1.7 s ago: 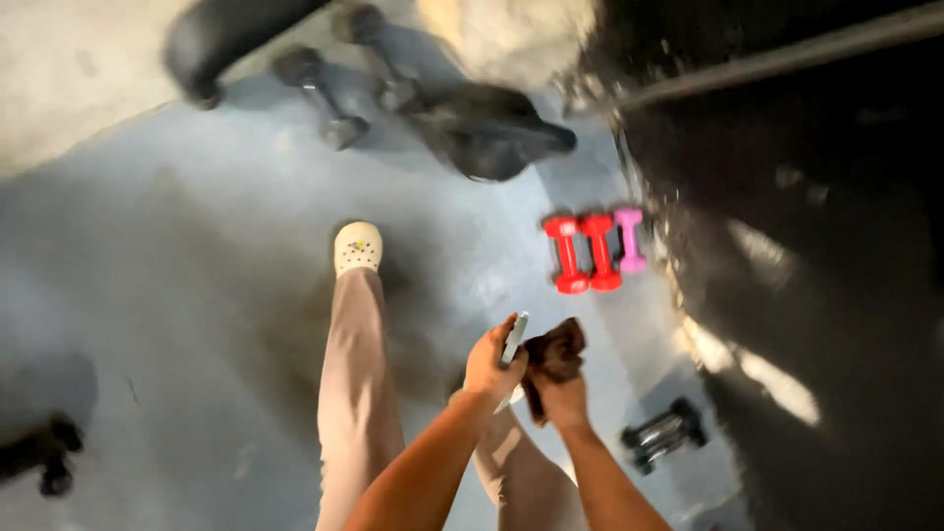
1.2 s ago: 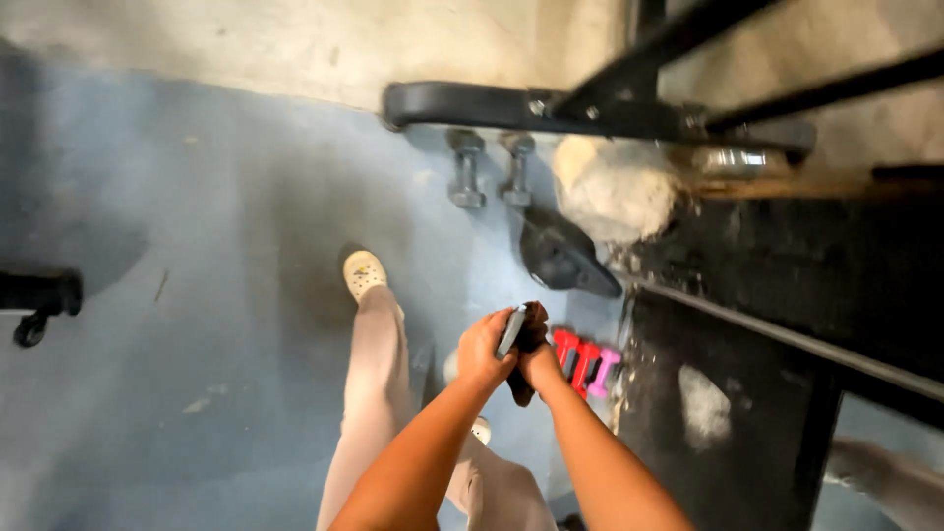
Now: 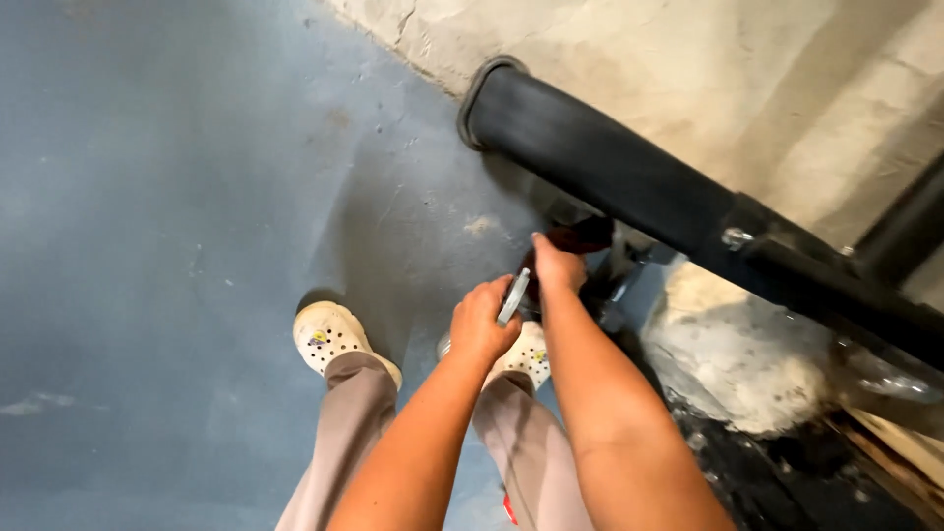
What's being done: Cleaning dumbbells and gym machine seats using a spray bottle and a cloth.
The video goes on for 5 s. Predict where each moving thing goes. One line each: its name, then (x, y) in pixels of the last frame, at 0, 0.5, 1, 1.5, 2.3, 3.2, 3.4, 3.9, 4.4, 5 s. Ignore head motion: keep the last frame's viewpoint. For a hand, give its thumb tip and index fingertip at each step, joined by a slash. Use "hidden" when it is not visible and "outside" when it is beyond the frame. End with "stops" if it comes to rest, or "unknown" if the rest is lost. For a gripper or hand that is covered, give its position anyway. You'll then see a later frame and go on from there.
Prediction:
clear spray bottle: (487, 322) (429, 382) hidden hidden hidden hidden hidden hidden hidden hidden
brown cloth: (578, 239) (525, 300) hidden hidden hidden hidden hidden hidden hidden hidden
gray hex dumbbell: (558, 224) (513, 279) hidden hidden hidden hidden hidden hidden hidden hidden
left hand: (511, 313)/(512, 277) (446, 361)/(433, 292) unknown
right hand: (534, 238)/(563, 253) (490, 309)/(503, 284) unknown

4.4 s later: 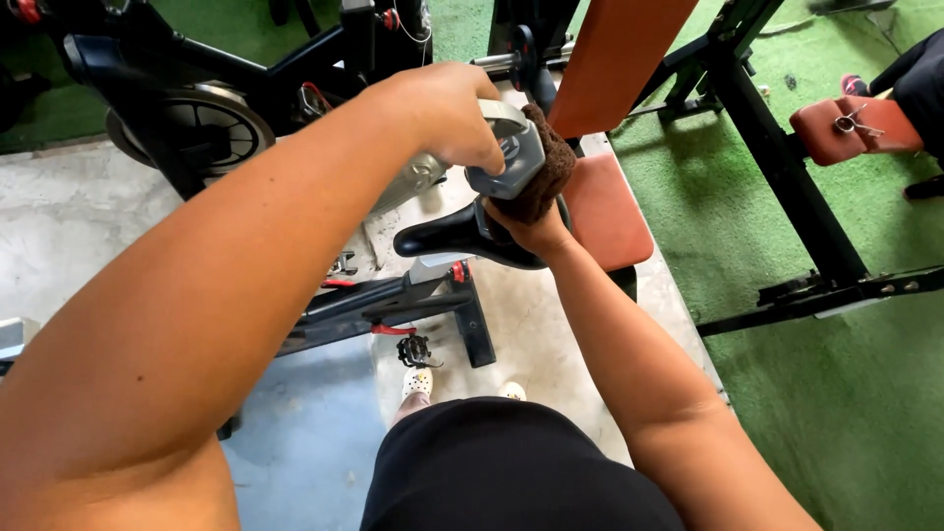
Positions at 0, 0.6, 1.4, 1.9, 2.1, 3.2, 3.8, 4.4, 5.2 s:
clear spray bottle: (428, 165) (413, 185) (394, 188) (411, 229) (424, 234) (434, 233) (449, 230) (424, 228) (428, 227)
brown cloth: (549, 168) (550, 171) (552, 175) (596, 177) (623, 103) (560, 76) (526, 96) (625, 143) (598, 125)
left hand: (496, 176)/(496, 129) (479, 172)/(475, 138) (469, 161)/(469, 131) (445, 213)/(486, 160) (454, 218)/(496, 159) (459, 218)/(494, 138) (475, 216)/(504, 143) (453, 213)/(495, 139) (453, 210)/(479, 124)
right hand: (484, 205)/(503, 160) (488, 206)/(502, 167) (490, 206)/(503, 168) (572, 174)/(570, 148) (622, 119)/(613, 88) (530, 96)/(530, 82) (517, 131)/(533, 109) (622, 126)/(611, 122) (586, 115)/(581, 107)

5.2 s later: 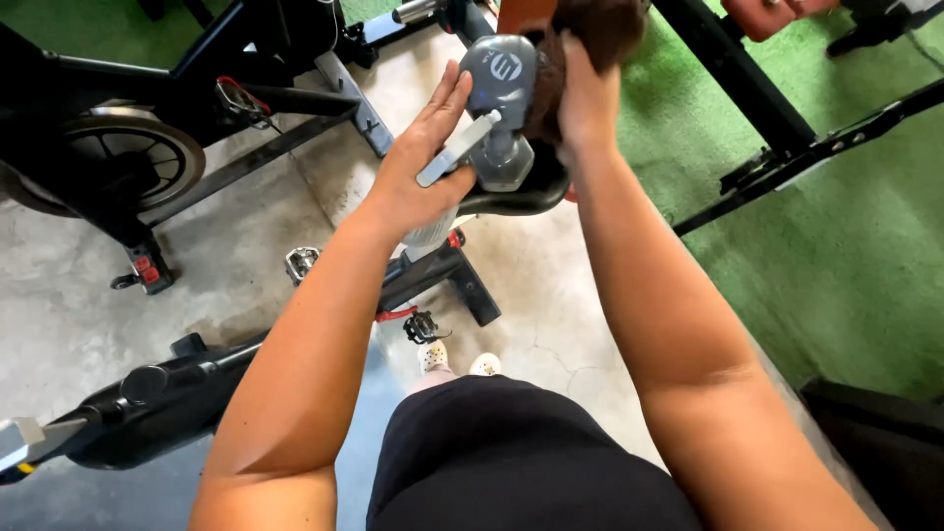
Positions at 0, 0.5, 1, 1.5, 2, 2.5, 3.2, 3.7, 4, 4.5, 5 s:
clear spray bottle: (440, 199) (449, 203) (428, 185) (402, 163) (433, 166) (473, 164) (468, 182) (418, 162) (418, 178) (419, 159) (422, 162)
brown cloth: (578, 47) (550, 39) (579, 112) (581, 117) (548, 94) (618, 53) (582, 24) (633, 79) (594, 104) (628, 104) (631, 89)
gray hex dumbbell: (500, 109) (501, 107) (507, 95) (523, 119) (505, 131) (527, 109) (512, 108) (517, 95) stops
left hand: (460, 174)/(467, 74) (470, 180)/(481, 73) (452, 164)/(480, 77) (421, 158)/(471, 99) (439, 176)/(485, 94) (506, 164)/(524, 72) (472, 183)/(508, 103) (442, 156)/(504, 63) (446, 166)/(511, 74) (445, 151)/(501, 61) (450, 164)/(510, 79)
right hand: (565, 39)/(555, 31) (523, 66)/(528, 35) (540, 131)/(557, 45) (514, 149)/(523, 82) (520, 153)/(505, 99) (557, 96)/(550, 61) (557, 23)/(548, 26) (583, 96)/(577, 67) (553, 96)/(573, 78) (572, 82)/(585, 76) (602, 62)/(620, 64)

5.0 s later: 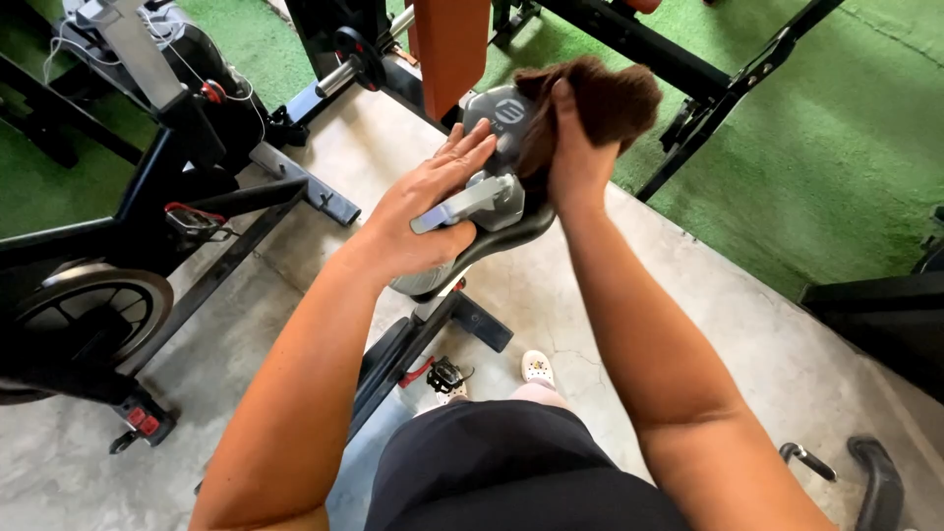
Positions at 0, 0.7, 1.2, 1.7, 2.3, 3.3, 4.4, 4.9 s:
clear spray bottle: (438, 239) (460, 234) (466, 237) (464, 235) (454, 228) (439, 230) (474, 253) (503, 254)
brown cloth: (593, 106) (574, 64) (507, 83) (585, 70) (516, 60) (554, 91) (546, 107) (457, 110)
gray hex dumbbell: (497, 150) (510, 155) (502, 169) (507, 155) (493, 154) (479, 152) (503, 165) (518, 172)
left hand: (463, 230)/(498, 140) (472, 237)/(509, 155) (477, 245)/(509, 164) (474, 237)/(502, 154) (466, 234)/(486, 146) (453, 227)/(468, 136) (479, 248)/(499, 171) (530, 255)/(511, 165)
right hand: (562, 92)/(573, 86) (545, 66)/(540, 62) (494, 122)/(491, 110) (571, 50)/(559, 46) (502, 59)/(486, 60) (533, 87)/(539, 70) (526, 100)/(506, 114) (492, 149)/(482, 138)

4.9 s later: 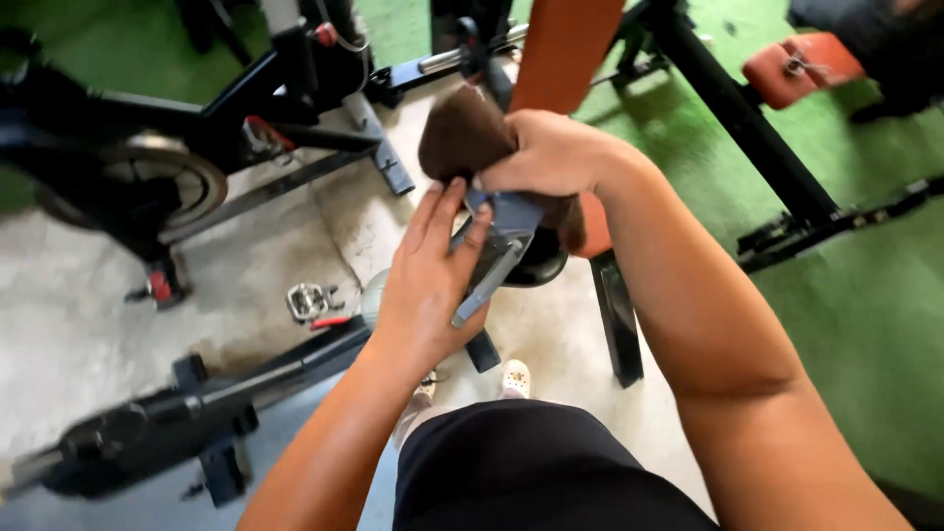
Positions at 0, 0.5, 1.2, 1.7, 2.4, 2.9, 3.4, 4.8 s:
clear spray bottle: (450, 292) (477, 270) (469, 266) (412, 304) (427, 290) (425, 287) (427, 299) (463, 313)
brown cloth: (475, 140) (542, 169) (518, 205) (495, 185) (505, 206) (506, 177) (560, 217) (581, 217)
gray hex dumbbell: (504, 221) (493, 183) (483, 178) (438, 195) (479, 206) (481, 210) (488, 222) (494, 227)
left hand: (480, 304)/(490, 213) (483, 265)/(467, 170) (473, 263)/(455, 169) (417, 280)/(399, 205) (459, 265)/(448, 189) (454, 262)/(443, 189) (459, 272)/(441, 193) (508, 293)/(517, 214)
right hand: (491, 189)/(493, 174) (530, 154)/(487, 156) (469, 240)/(458, 207) (473, 233)/(474, 201) (499, 243)/(505, 226) (505, 176)/(515, 152) (515, 257)/(536, 227) (542, 247)/(559, 214)

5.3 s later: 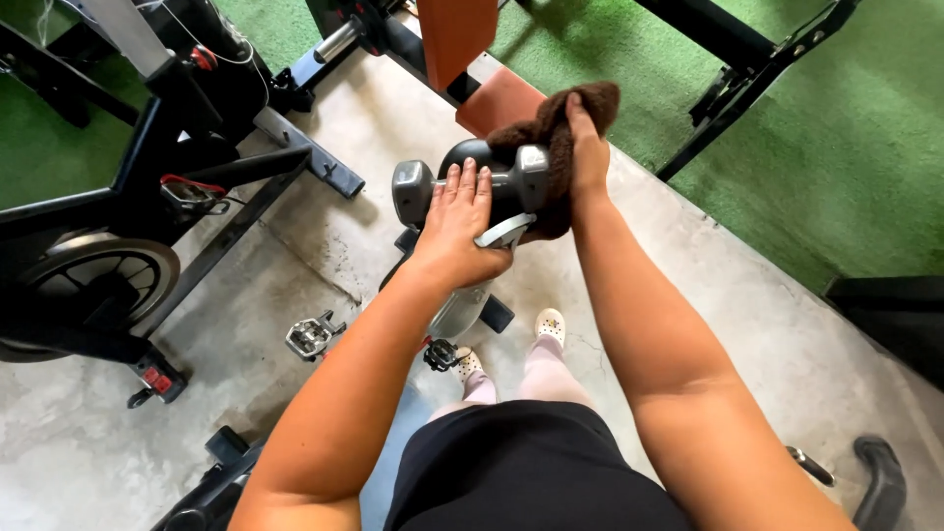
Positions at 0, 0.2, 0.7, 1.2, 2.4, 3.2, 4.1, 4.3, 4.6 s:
clear spray bottle: (469, 289) (473, 286) (477, 278) (512, 283) (493, 245) (449, 267) stops
brown cloth: (563, 140) (580, 167) (542, 135) (544, 134) (540, 130) (507, 129) (544, 226) (515, 224) (608, 260)
gray hex dumbbell: (470, 184) (470, 181) (466, 186) (467, 186) (459, 186) (450, 177) (469, 173) (471, 177) (473, 179)
left hand: (506, 246)/(482, 167) (504, 255)/(477, 168) (502, 256)/(489, 168) (538, 245)/(535, 225) (530, 199)/(511, 201) (479, 236)/(481, 178) (474, 221)/(469, 167) (471, 224)/(471, 173) (475, 218)/(476, 169)
right hand: (577, 95)/(553, 107) (589, 139)/(574, 135) (536, 173)/(529, 150) (564, 133)/(525, 124) (554, 136)/(521, 130) (496, 146)/(501, 131) (499, 269)/(497, 241) (495, 271)/(490, 228) (613, 242)/(604, 239)

